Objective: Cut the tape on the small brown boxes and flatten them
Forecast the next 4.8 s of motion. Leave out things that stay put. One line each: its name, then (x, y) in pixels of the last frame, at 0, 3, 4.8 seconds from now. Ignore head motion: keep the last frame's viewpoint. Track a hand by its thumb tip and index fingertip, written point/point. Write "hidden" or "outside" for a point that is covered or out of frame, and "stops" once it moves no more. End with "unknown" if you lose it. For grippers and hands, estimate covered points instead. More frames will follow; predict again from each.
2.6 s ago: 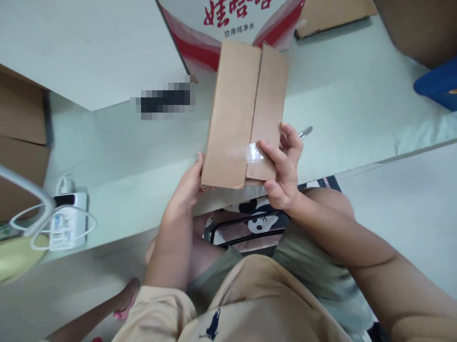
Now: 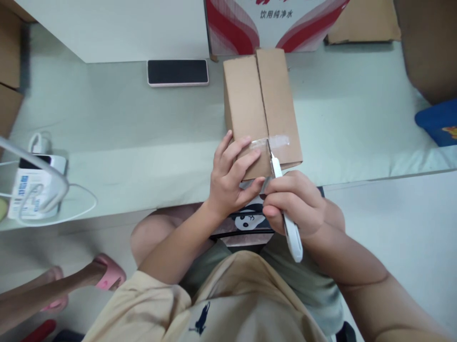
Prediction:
small brown cardboard box: (261, 112) (235, 103) (231, 118)
left hand: (262, 184)/(261, 153) (190, 138)/(182, 122) unknown

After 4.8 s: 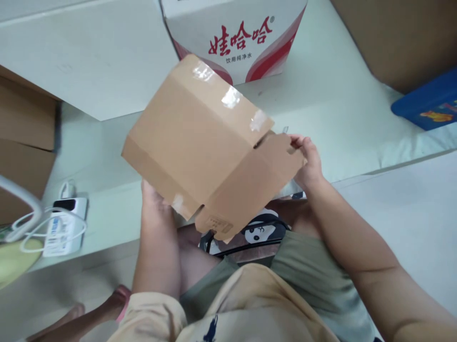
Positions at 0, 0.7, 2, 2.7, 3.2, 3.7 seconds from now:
small brown cardboard box: (211, 147) (281, 118) (315, 46) stops
small brown cardboard box: (23, 176) (23, 176) (23, 176) outside (41, 187) (198, 160)
right hand: (304, 135)/(281, 143) (324, 154)/(325, 158) (138, 175)/(121, 174) outside unknown

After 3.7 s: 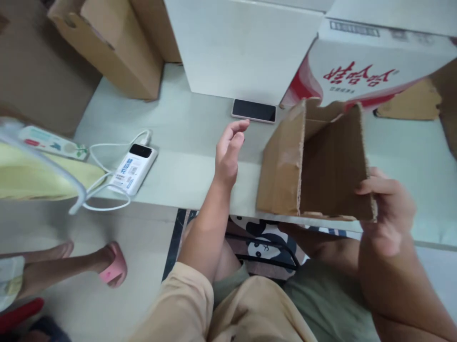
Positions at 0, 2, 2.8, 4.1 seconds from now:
small brown cardboard box: (318, 160) (348, 123) (340, 149) (349, 150)
white utility knife: (346, 179) (346, 179) (346, 179) (386, 225)
left hand: (240, 131)/(246, 126) (282, 141)/(276, 165) (327, 195)/(337, 173) (335, 194)/(339, 172)
right hand: (384, 250)/(348, 193) (344, 205)/(355, 170) (359, 201)/(348, 179) (368, 213)/(359, 203)

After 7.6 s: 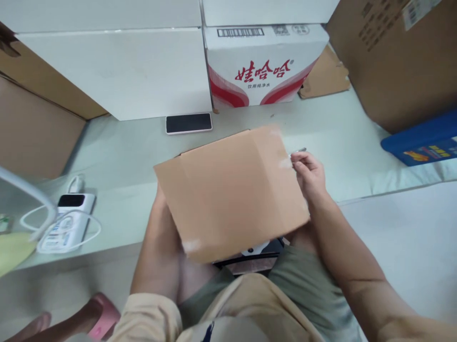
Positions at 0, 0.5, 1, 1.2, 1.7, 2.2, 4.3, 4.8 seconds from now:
small brown cardboard box: (232, 193) (245, 176) (258, 158) (258, 163) (331, 148) (348, 53) hidden hidden
small brown cardboard box: (43, 78) (43, 78) (43, 78) (43, 78) (43, 78) (43, 78) (198, 183) (239, 155)

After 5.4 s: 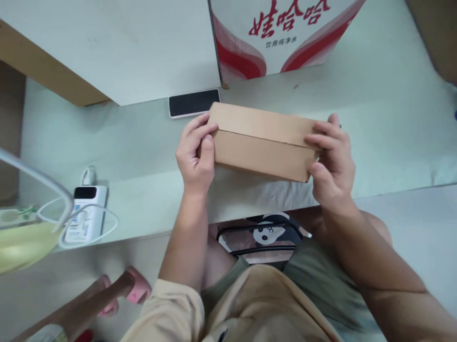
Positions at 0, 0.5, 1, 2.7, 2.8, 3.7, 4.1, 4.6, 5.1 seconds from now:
small brown cardboard box: (263, 143) (246, 98) (278, 124) (278, 131) (277, 132) (282, 134) (275, 136) (274, 138) (265, 136)
white utility knife: (313, 150) (313, 150) hidden hidden (375, 176) (331, 192) (327, 193) (322, 195) (423, 168)
left hand: (210, 139)/(217, 129) (175, 129)/(182, 125) (243, 147)/(246, 175) (271, 184)/(279, 154) (272, 183)/(279, 154) (276, 180)/(287, 157) (274, 181)/(285, 156) (274, 184)/(285, 157) (260, 192)/(269, 164)
right hand: (310, 166)/(306, 137) (282, 171)/(283, 129) (291, 180)/(303, 134) unknown

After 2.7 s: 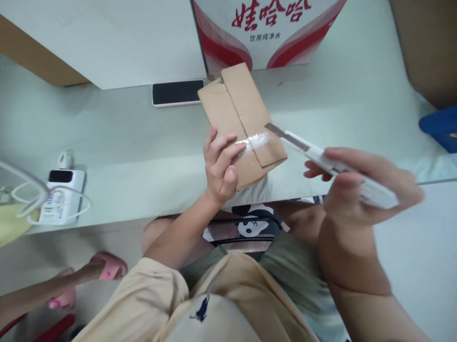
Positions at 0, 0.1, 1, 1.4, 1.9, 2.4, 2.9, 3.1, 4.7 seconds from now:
small brown cardboard box: (243, 125) (242, 126) (246, 128) (241, 130) (240, 131) (231, 129) (238, 120) (243, 123) (227, 126)
white utility knife: hidden (312, 170) (281, 182) (282, 184) (280, 187) (357, 165) (289, 148) hidden hidden
left hand: (234, 175)/(247, 148) (235, 174)/(248, 148) (240, 172)/(252, 151) (239, 173)/(251, 150) (239, 175)/(251, 151) (225, 182)/(237, 157) (202, 176)/(206, 137) (207, 173)/(203, 137) (173, 132)/(179, 133)

